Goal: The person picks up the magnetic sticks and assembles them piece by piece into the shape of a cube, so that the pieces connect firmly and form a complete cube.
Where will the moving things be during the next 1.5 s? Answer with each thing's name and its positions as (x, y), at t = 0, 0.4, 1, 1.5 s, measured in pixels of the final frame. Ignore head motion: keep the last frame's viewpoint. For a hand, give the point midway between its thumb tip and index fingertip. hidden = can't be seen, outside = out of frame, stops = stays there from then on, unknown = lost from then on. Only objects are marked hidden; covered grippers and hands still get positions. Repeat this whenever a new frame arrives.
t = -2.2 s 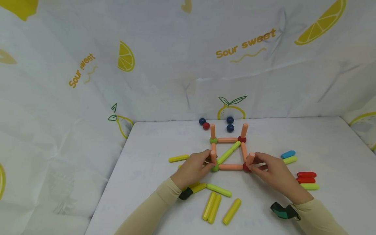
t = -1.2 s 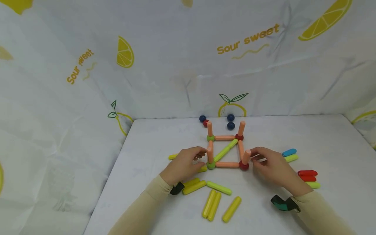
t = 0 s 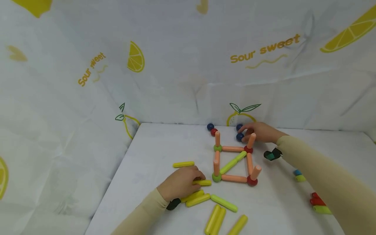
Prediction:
dark blue magnetic ball: (240, 137) (262, 129) (242, 158) (246, 159)
long yellow magnetic stick: (201, 183) (197, 174) (218, 155) (225, 155)
left hand: (207, 185) (204, 176) (226, 158) (231, 157)
right hand: (246, 137) (265, 131) (246, 158) (242, 157)

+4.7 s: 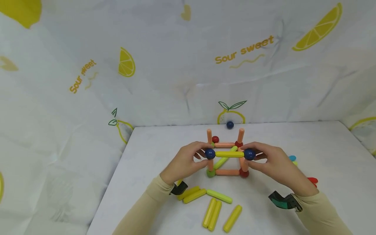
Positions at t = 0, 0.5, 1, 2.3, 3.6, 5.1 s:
long lime green magnetic stick: (220, 196) (220, 196) (220, 196) (220, 196) (226, 183) (228, 172)
short lime green magnetic stick: hidden hidden hidden (308, 192) (254, 185) (242, 171)
left hand: (216, 156) (215, 157) (207, 154) (193, 179) (234, 185) (232, 175)
right hand: (248, 157) (245, 157) (251, 151) (315, 190) (256, 190) (251, 172)

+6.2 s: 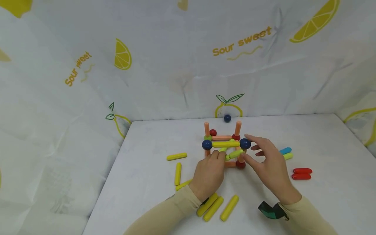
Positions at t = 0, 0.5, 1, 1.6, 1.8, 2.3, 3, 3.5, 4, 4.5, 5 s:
dark blue magnetic ball: (245, 144) (244, 145) (244, 145) (244, 146) (244, 147) (243, 148) (244, 149) (243, 148) (244, 150) (244, 149) (225, 160)
dark blue magnetic ball: (207, 145) (207, 145) (207, 145) (207, 145) (207, 145) (207, 145) (207, 145) (204, 145) (204, 147) (205, 145) (205, 133)
long yellow magnetic stick: (226, 144) (226, 144) (226, 144) (226, 144) (226, 144) (226, 144) (226, 144) (224, 147) (223, 149) (224, 147) (215, 146)
long lime green magnetic stick: (227, 157) (225, 157) hidden hidden hidden hidden (223, 157) (216, 159) (216, 159) (217, 160) (210, 154)
short lime green magnetic stick: (236, 154) (234, 154) (236, 154) (233, 152) (233, 152) (233, 153) (232, 154) (231, 155) (231, 155) (231, 154) (218, 157)
left hand: (229, 162) (228, 160) (235, 159) (232, 158) (232, 158) (232, 159) (228, 164) (211, 145) (210, 147) (207, 163) (203, 151)
right hand: (249, 147) (246, 148) (245, 148) (246, 148) (246, 149) (245, 150) (247, 146) (248, 149) (251, 140) (241, 137) (251, 159)

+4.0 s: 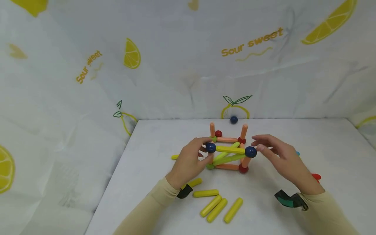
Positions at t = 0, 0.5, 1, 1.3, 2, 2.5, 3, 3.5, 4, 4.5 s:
magnetic stick cube frame: (229, 151) (229, 151) (230, 154) (220, 150) (214, 148) stops
dark blue magnetic ball: (251, 152) (250, 151) (231, 162) (204, 152) (195, 149) stops
dark blue magnetic ball: (210, 148) (211, 145) (211, 133) (205, 124) (201, 122) stops
red magnetic ball: (219, 134) (219, 134) (219, 134) (219, 134) (237, 128) (241, 127) (234, 150) (236, 149) (230, 149) (232, 149)
long yellow magnetic stick: (230, 150) (231, 148) (221, 147) (205, 137) (197, 133) stops
long yellow magnetic stick: (175, 157) (175, 157) (175, 157) (175, 157) (178, 155) (170, 147) (209, 150) (217, 149) (213, 150) (213, 149)
long lime green magnetic stick: (222, 161) (222, 161) (216, 155) hidden hidden hidden hidden hidden hidden hidden
short lime green magnetic stick: (238, 157) (237, 156) (224, 158) hidden hidden hidden hidden hidden hidden hidden
left hand: (216, 148) (213, 164) (209, 152) (202, 143) (185, 158) (182, 152) (219, 149) (223, 151) (219, 151) (217, 149)
right hand: (259, 142) (248, 139) (257, 162) (244, 168) (245, 127) (248, 131) (240, 149) (239, 150) (234, 151) (236, 150)

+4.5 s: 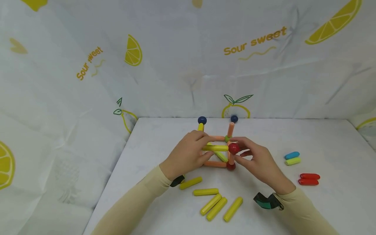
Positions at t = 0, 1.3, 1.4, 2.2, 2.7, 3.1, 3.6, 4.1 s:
long yellow magnetic stick: hidden (184, 172) (186, 172) (219, 176) (219, 171) (217, 164) (218, 162) hidden
short blue magnetic stick: (292, 155) (291, 156) (286, 155) (244, 176) (239, 172) (232, 165) (228, 164) (225, 158)
left hand: (218, 148) (189, 176) (192, 176) (226, 177) (225, 172) (219, 165) (222, 164) (224, 162)
right hand: (237, 149) (294, 158) (289, 158) (246, 178) (241, 176) (236, 171) (234, 169) (239, 155)

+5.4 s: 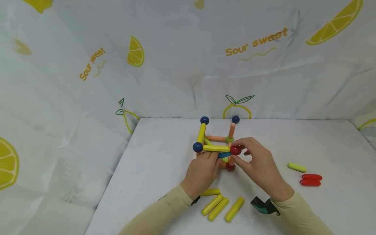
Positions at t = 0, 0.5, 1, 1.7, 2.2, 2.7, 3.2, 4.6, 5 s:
dark blue magnetic ball: (198, 147) (198, 147) (198, 147) (194, 136) (197, 123) stops
dark blue magnetic ball: (204, 120) (204, 120) (204, 120) (217, 117) (230, 123) stops
dark blue magnetic ball: (236, 119) (236, 119) (236, 119) (236, 119) (236, 119) (236, 119) (237, 120) (245, 146) (245, 147)
red magnetic ball: (236, 149) (235, 149) (235, 149) (224, 154) (200, 152) (201, 153) (201, 153) hidden hidden
long yellow magnetic stick: (201, 133) (201, 133) (201, 133) (206, 126) (214, 123) stops
long yellow magnetic stick: (216, 148) (216, 148) (216, 148) (208, 145) (199, 137) (199, 134) stops
long yellow magnetic stick: hidden hidden (210, 158) (204, 152) hidden hidden hidden hidden hidden
long yellow magnetic stick: (193, 183) (193, 183) (193, 183) (193, 183) (193, 183) (193, 183) (192, 183) (224, 149) (224, 149)
long lime green magnetic stick: hidden hidden hidden (209, 134) (219, 134) stops
short lime green magnetic stick: hidden hidden hidden (201, 135) (206, 129) stops
short blue magnetic stick: (224, 155) (224, 154) (224, 154) (214, 154) hidden hidden hidden hidden hidden
left hand: (224, 161) (223, 159) (199, 163) (200, 152) (200, 144) (196, 164) (197, 185) (228, 150) (229, 151)
right hand: (237, 153) (237, 153) (245, 135) (244, 147) (242, 162) (249, 132) (240, 123) (246, 148) (245, 148)

